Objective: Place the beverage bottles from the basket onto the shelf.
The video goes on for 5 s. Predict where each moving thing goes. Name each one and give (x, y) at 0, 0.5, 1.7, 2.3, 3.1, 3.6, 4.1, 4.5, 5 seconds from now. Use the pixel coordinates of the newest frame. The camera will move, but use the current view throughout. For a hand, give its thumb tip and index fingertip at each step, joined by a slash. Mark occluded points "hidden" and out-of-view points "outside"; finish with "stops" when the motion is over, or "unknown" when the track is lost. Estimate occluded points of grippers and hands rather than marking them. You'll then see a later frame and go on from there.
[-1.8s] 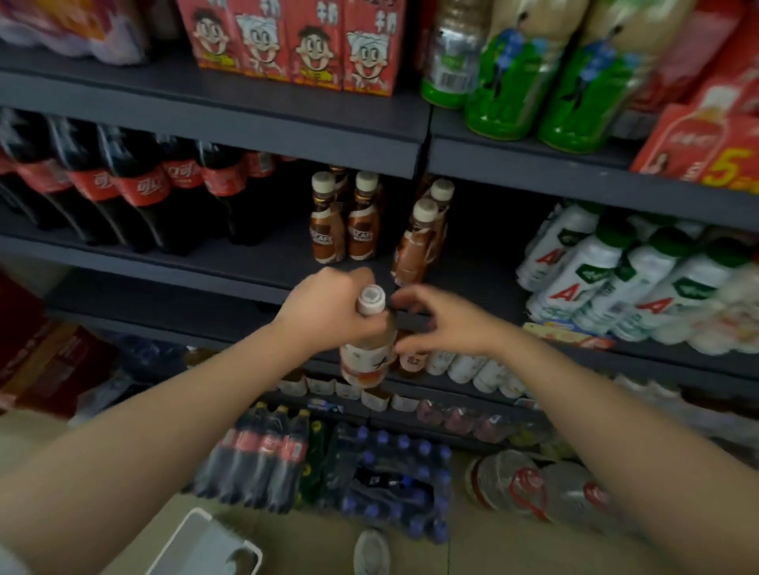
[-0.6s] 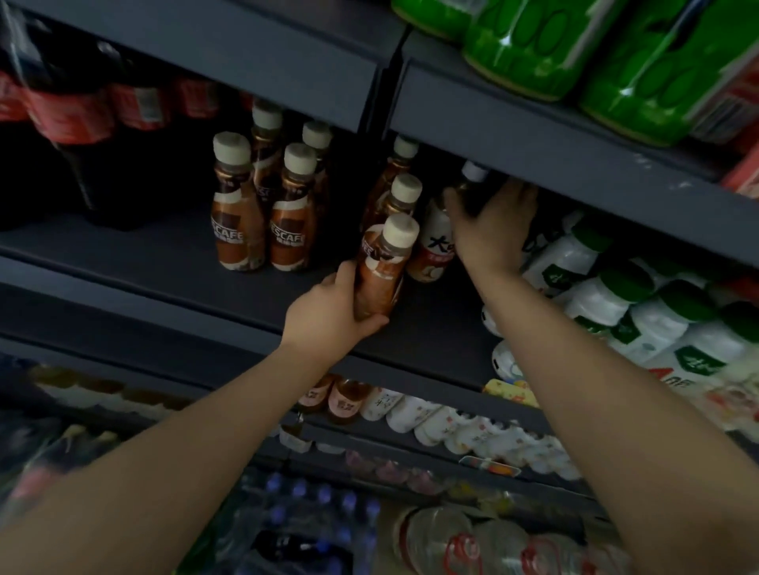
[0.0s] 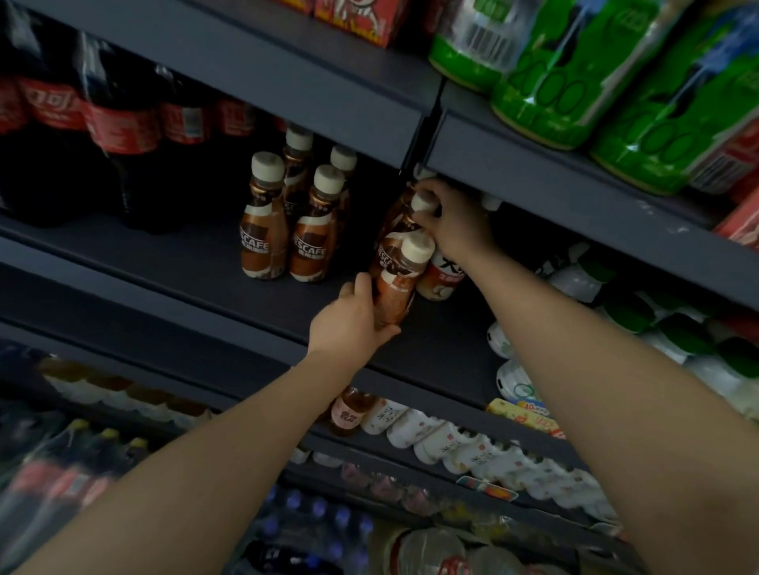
large white-label coffee bottle: hidden hidden outside outside (368, 447) (484, 300) (501, 292) (512, 269) (512, 269)
large white-label coffee bottle: hidden hidden outside outside (207, 439) (421, 347) (447, 325) (448, 298) (448, 298)
left hand: (396, 325)/(365, 279) (266, 409)/(266, 381) outside outside (189, 422)/(178, 386) (454, 299)/(448, 268) (480, 266)/(474, 251) (372, 380)/(380, 349) outside
right hand: (415, 208)/(418, 194) (335, 318)/(326, 319) outside outside (387, 400)/(421, 399) (504, 246)/(495, 256) (540, 260)/(536, 263) (442, 371)/(443, 373) outside

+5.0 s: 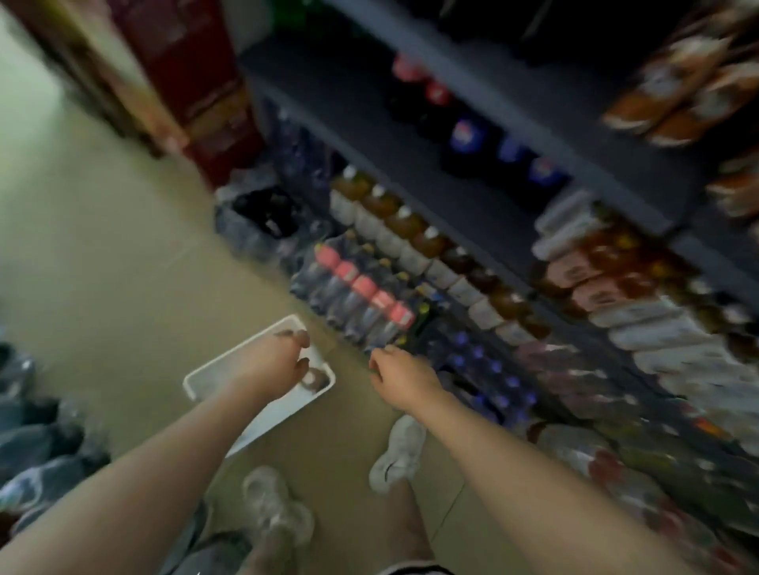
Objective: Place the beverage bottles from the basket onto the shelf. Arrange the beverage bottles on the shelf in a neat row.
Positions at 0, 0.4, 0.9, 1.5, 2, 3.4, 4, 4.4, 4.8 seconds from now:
large white-label coffee bottle: (314, 379) (314, 379) (306, 383) (418, 316) outside outside stops
small brown Nescafe bottle: (677, 66) (677, 66) (677, 66) (677, 66) (677, 66) (677, 66) (679, 57) (661, 47) (656, 48)
left hand: (308, 354)/(307, 339) (221, 404)/(223, 399) (242, 415)/(244, 411) (339, 286)/(337, 288) outside (626, 122)/(620, 69) (665, 103)/(669, 33) (644, 97)/(652, 22) (640, 99)/(649, 18)
right hand: (371, 369)/(375, 365) (300, 386)/(300, 374) (302, 379)/(305, 374) (421, 310)/(438, 291) outside outside outside outside outside

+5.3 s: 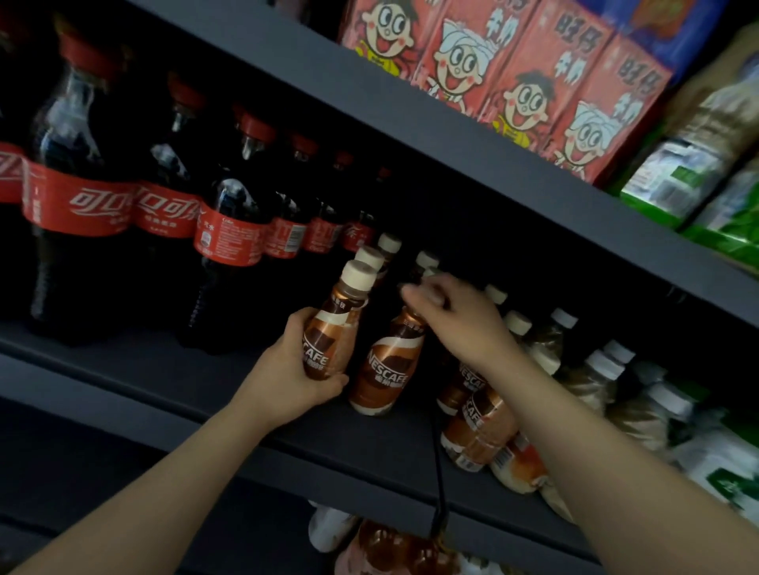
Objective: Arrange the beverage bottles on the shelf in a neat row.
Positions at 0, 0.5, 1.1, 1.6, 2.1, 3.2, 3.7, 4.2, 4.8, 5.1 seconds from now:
small brown Nescafe bottle: (487, 422) (487, 422) (487, 422) (487, 422) (487, 422) (487, 422) (469, 385) (419, 387) (408, 380) (398, 388)
small brown Nescafe bottle: (472, 377) (472, 377) (472, 377) (472, 377) (472, 377) (472, 377) (476, 373) (480, 369) (462, 352) (463, 337)
small brown Nescafe bottle: (390, 359) (390, 359) (390, 359) (390, 359) (390, 359) (402, 339) (396, 347) stops
left hand: (350, 377)/(324, 304) (353, 378)/(327, 286) (359, 373)/(312, 281) (353, 373)/(329, 294) (357, 366)/(338, 300) (395, 406)/(371, 345) (430, 451)/(407, 415) (438, 428)/(400, 395) (442, 434)/(395, 395) (432, 446)/(388, 388)
right hand: (405, 285)/(414, 282) (383, 247)/(383, 232) (421, 259)/(423, 269) (418, 245)/(411, 246) (424, 257)/(419, 247) (467, 289)/(457, 277) (506, 339)/(500, 317) (486, 319)/(476, 306) (485, 310)/(469, 293) unknown

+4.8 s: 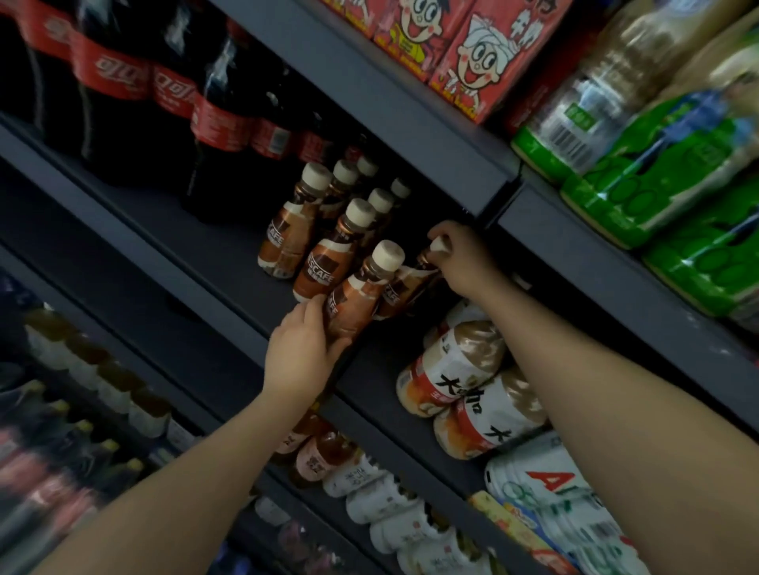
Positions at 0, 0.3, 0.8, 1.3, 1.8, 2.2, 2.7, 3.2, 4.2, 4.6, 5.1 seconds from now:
small brown Nescafe bottle: (358, 296) (350, 301) (355, 294) (360, 289) (360, 287) (365, 283) (370, 278) (369, 279) (366, 282) (367, 282) (355, 288)
small brown Nescafe bottle: (408, 285) (404, 267) (395, 231) (401, 225) (406, 232) stops
small brown Nescafe bottle: (421, 279) (421, 279) (421, 279) (421, 279) (433, 278) (428, 276) (422, 215) (427, 215) (428, 214) (421, 217) (421, 217)
left hand: (350, 336)/(324, 293) (341, 343)/(322, 288) (346, 336)/(320, 293) (345, 326)/(321, 303) (348, 323)/(319, 308) (360, 305)/(341, 271) (357, 322)/(346, 281) (353, 326)/(343, 282) (354, 320)/(329, 296) (355, 317)/(325, 297) (284, 264)/(269, 225)

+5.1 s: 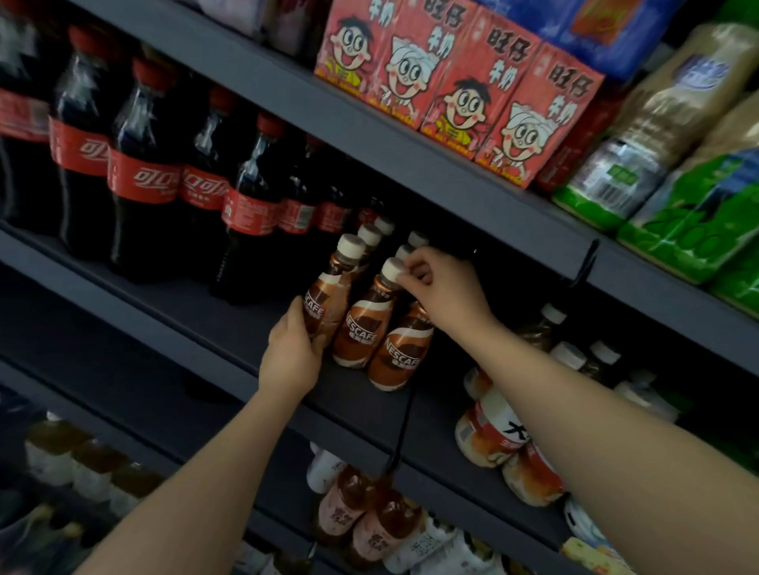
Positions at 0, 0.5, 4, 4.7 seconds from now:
large white-label coffee bottle: (500, 422) (500, 422) (455, 365) (459, 357)
large white-label coffee bottle: (540, 469) (540, 469) (500, 404) (505, 405)
left hand: (324, 335)/(302, 297) (328, 332)/(296, 303) (469, 442)/(438, 414) (469, 403)/(428, 364)
right hand: (396, 275)/(401, 263) (397, 271)/(407, 278) (551, 343)/(544, 336) (543, 356)/(583, 357)

